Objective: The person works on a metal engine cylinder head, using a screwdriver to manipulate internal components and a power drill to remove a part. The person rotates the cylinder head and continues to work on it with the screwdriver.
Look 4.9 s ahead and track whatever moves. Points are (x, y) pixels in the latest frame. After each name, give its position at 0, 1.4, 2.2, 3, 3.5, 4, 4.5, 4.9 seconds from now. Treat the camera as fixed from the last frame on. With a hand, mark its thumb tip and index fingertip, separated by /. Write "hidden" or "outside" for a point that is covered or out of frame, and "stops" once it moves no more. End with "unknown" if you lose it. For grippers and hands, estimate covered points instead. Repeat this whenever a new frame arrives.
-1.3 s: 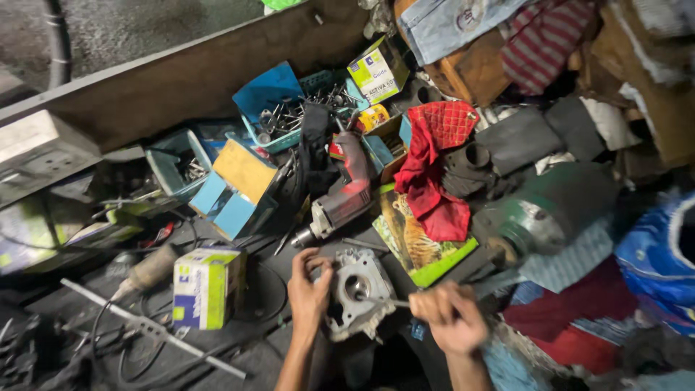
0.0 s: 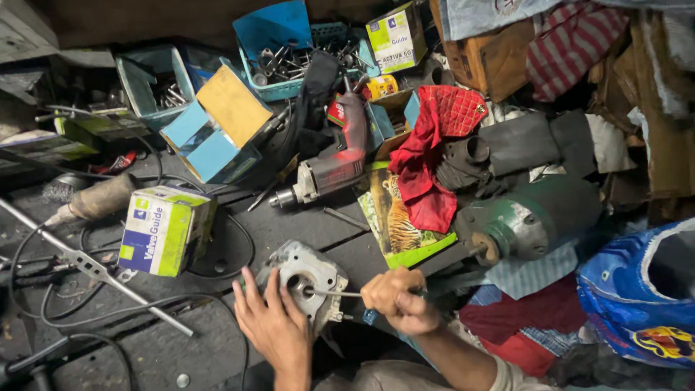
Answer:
green-handled screwdriver: (356, 294) (341, 287) (357, 275) (339, 266) (356, 295) (328, 338) (307, 351) (379, 353)
left hand: (284, 284)/(274, 266) (273, 265)/(267, 261) (282, 262)/(276, 257) (282, 261)/(278, 255) (278, 260)/(274, 255) (282, 261)/(278, 255) (273, 277)/(269, 279) (293, 285)/(286, 279)
right hand: (398, 304)/(405, 310) (375, 258)/(383, 273) (405, 251)/(403, 257) (371, 193)/(369, 230) (410, 276)/(400, 298) (332, 361)/(339, 364) (316, 319)/(311, 338) outside

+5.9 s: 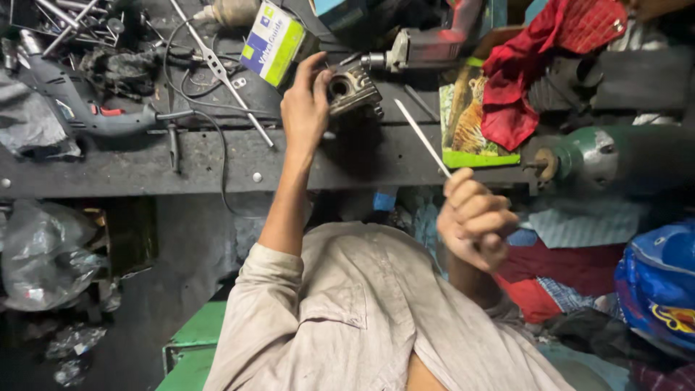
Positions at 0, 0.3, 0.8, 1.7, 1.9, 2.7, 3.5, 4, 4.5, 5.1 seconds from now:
finned metal cylinder head: (347, 96) (352, 105) (333, 109) stops
green-handled screwdriver: (437, 157) (377, 134) (377, 145) (384, 152) (383, 153) stops
short steel punch rod: (421, 103) (421, 103) (421, 103) (413, 96) (442, 91) (547, 341) (502, 246) (594, 326) (577, 334) (628, 361)
left hand: (326, 73)/(321, 56) (333, 92)/(318, 67) (373, 148)/(391, 131) (364, 152)/(382, 137) (363, 154)/(380, 137) (360, 153)/(375, 140) (357, 152)/(377, 141) (360, 146)/(376, 134) (356, 149)/(379, 136) (363, 148)/(374, 139)
right hand: (492, 239)/(465, 232) (417, 174)/(406, 186) (413, 169)/(399, 184) (419, 104)/(425, 97) (446, 105)/(448, 98) (542, 327)/(547, 300) (486, 249)/(477, 233) (517, 236)/(552, 250) (507, 266)/(517, 282) (475, 225)/(471, 218)

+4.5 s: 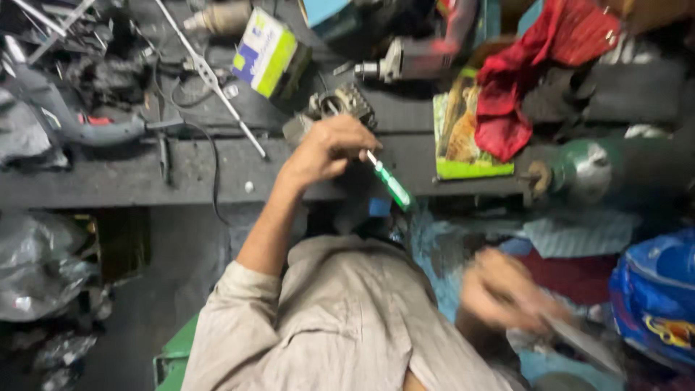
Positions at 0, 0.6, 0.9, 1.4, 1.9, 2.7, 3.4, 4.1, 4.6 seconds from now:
finned metal cylinder head: (331, 113) (331, 109) (334, 111) (329, 110) (328, 111) (336, 101) (380, 152) (371, 110) (360, 121)
green-handled screwdriver: (375, 162) (374, 159) (377, 161) (373, 158) (375, 164) (424, 191) (469, 200) (376, 121) (368, 108)
short steel punch rod: (576, 339) (625, 363) (533, 263) (415, 134) stops
left hand: (352, 153)/(376, 140) (360, 153)/(370, 144) (362, 154)/(373, 145) (348, 155)/(371, 145) (353, 164)/(374, 156) (354, 127)/(302, 74) (376, 176)/(347, 119) (379, 125)/(344, 89) (370, 133)/(330, 92)
right hand: (505, 270)/(515, 286) (472, 228)/(468, 221) (395, 204)/(396, 209) (510, 156)/(534, 113) (368, 171)/(384, 136) (428, 208)/(435, 193) (601, 283)/(531, 261) (434, 151)/(412, 154) (428, 133)/(418, 116)

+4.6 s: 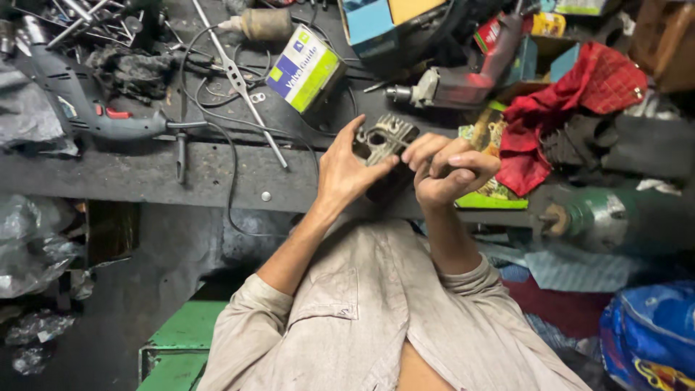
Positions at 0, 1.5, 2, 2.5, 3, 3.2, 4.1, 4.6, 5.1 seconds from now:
finned metal cylinder head: (386, 147) (386, 151) (387, 146) (386, 146) (380, 150) (396, 148) (388, 172) stops
green-handled screwdriver: (406, 146) (407, 146) (433, 157) (482, 178) (430, 165) (452, 163) (455, 172) (424, 162) (465, 155)
left hand: (394, 160)/(360, 114) (398, 164)/(363, 118) (399, 166)/(366, 117) (398, 167)/(368, 118) (393, 166)/(364, 126) (402, 179)/(378, 127) (386, 180)/(371, 119) (387, 183)/(377, 123) (387, 185)/(379, 125)
right hand: (464, 181)/(453, 161) (514, 165)/(479, 167) (526, 210)/(502, 208) (556, 234)/(525, 213) (525, 229)/(490, 219) (536, 233)/(504, 229) (562, 199)/(531, 215) (551, 179)/(520, 195) (581, 187)/(543, 187)

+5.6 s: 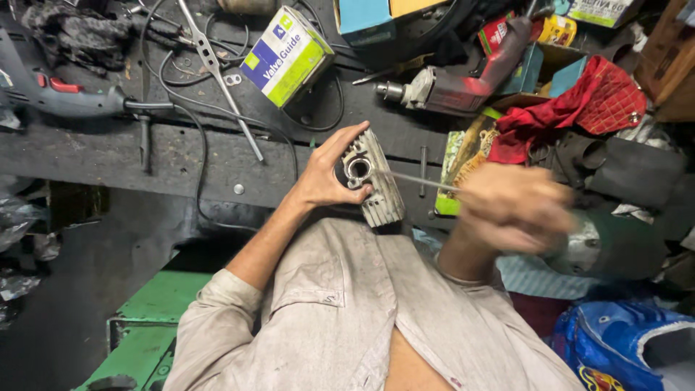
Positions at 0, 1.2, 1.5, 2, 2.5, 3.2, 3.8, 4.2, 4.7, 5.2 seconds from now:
finned metal cylinder head: (369, 176) (374, 181) (376, 179) (374, 180) (373, 181) (372, 180) (376, 180) (376, 182) (392, 193) (378, 143)
green-handled screwdriver: (440, 186) (425, 178) (413, 186) (423, 185) (412, 181) (419, 169) (434, 186) (417, 192) (427, 189) (496, 236)
left hand: (369, 187)/(367, 122) (373, 195)/(368, 131) (375, 195)/(368, 130) (370, 196)/(367, 132) (372, 196)/(367, 131) (372, 191)/(368, 126) (373, 193)/(369, 129) (374, 196)/(371, 131) (377, 211)/(385, 154) (379, 160)/(341, 122)
right hand: (571, 208)/(526, 219) (533, 180)/(507, 199) (501, 214)/(482, 228) (521, 190)/(499, 208) (487, 202)/(482, 215) (582, 188)/(525, 204) (585, 218)/(537, 226) (555, 238)/(520, 243) (505, 220)/(489, 220) (623, 358)/(610, 312)

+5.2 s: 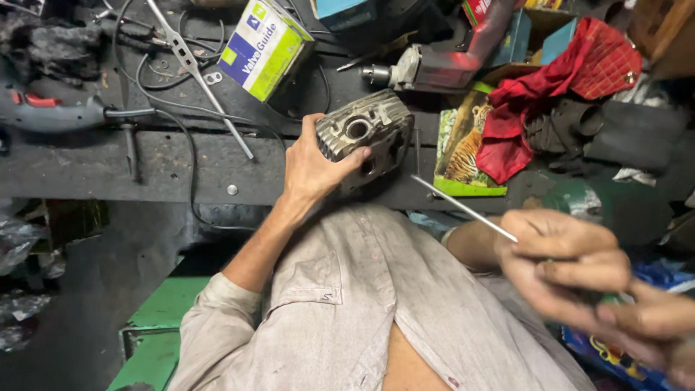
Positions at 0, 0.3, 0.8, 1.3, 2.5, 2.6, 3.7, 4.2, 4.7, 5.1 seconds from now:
finned metal cylinder head: (365, 137) (374, 138) (371, 134) (378, 142) (371, 141) (372, 140) (366, 144) (364, 140) (347, 138) (343, 167)
green-handled screwdriver: (489, 224) (404, 167) (440, 189) (401, 171) (406, 166) (410, 169) (392, 166) (465, 201) (426, 177) (399, 173)
left hand: (367, 154)/(326, 117) (376, 156)/(336, 110) (377, 157)/(335, 114) (381, 165)/(342, 118) (374, 162)/(340, 115) (366, 158)/(336, 115) (364, 154)/(328, 117) (363, 155)/(330, 117) (371, 166)/(331, 113) (347, 172)/(311, 127)
right hand: (622, 338)/(607, 293) (533, 289)/(508, 247) (535, 338)/(523, 292) (482, 250)/(451, 222) (512, 205)/(475, 211) (497, 218)/(468, 219) (507, 247)/(475, 232) (555, 293)/(527, 264) (553, 250)/(494, 246) (505, 221)/(466, 229)

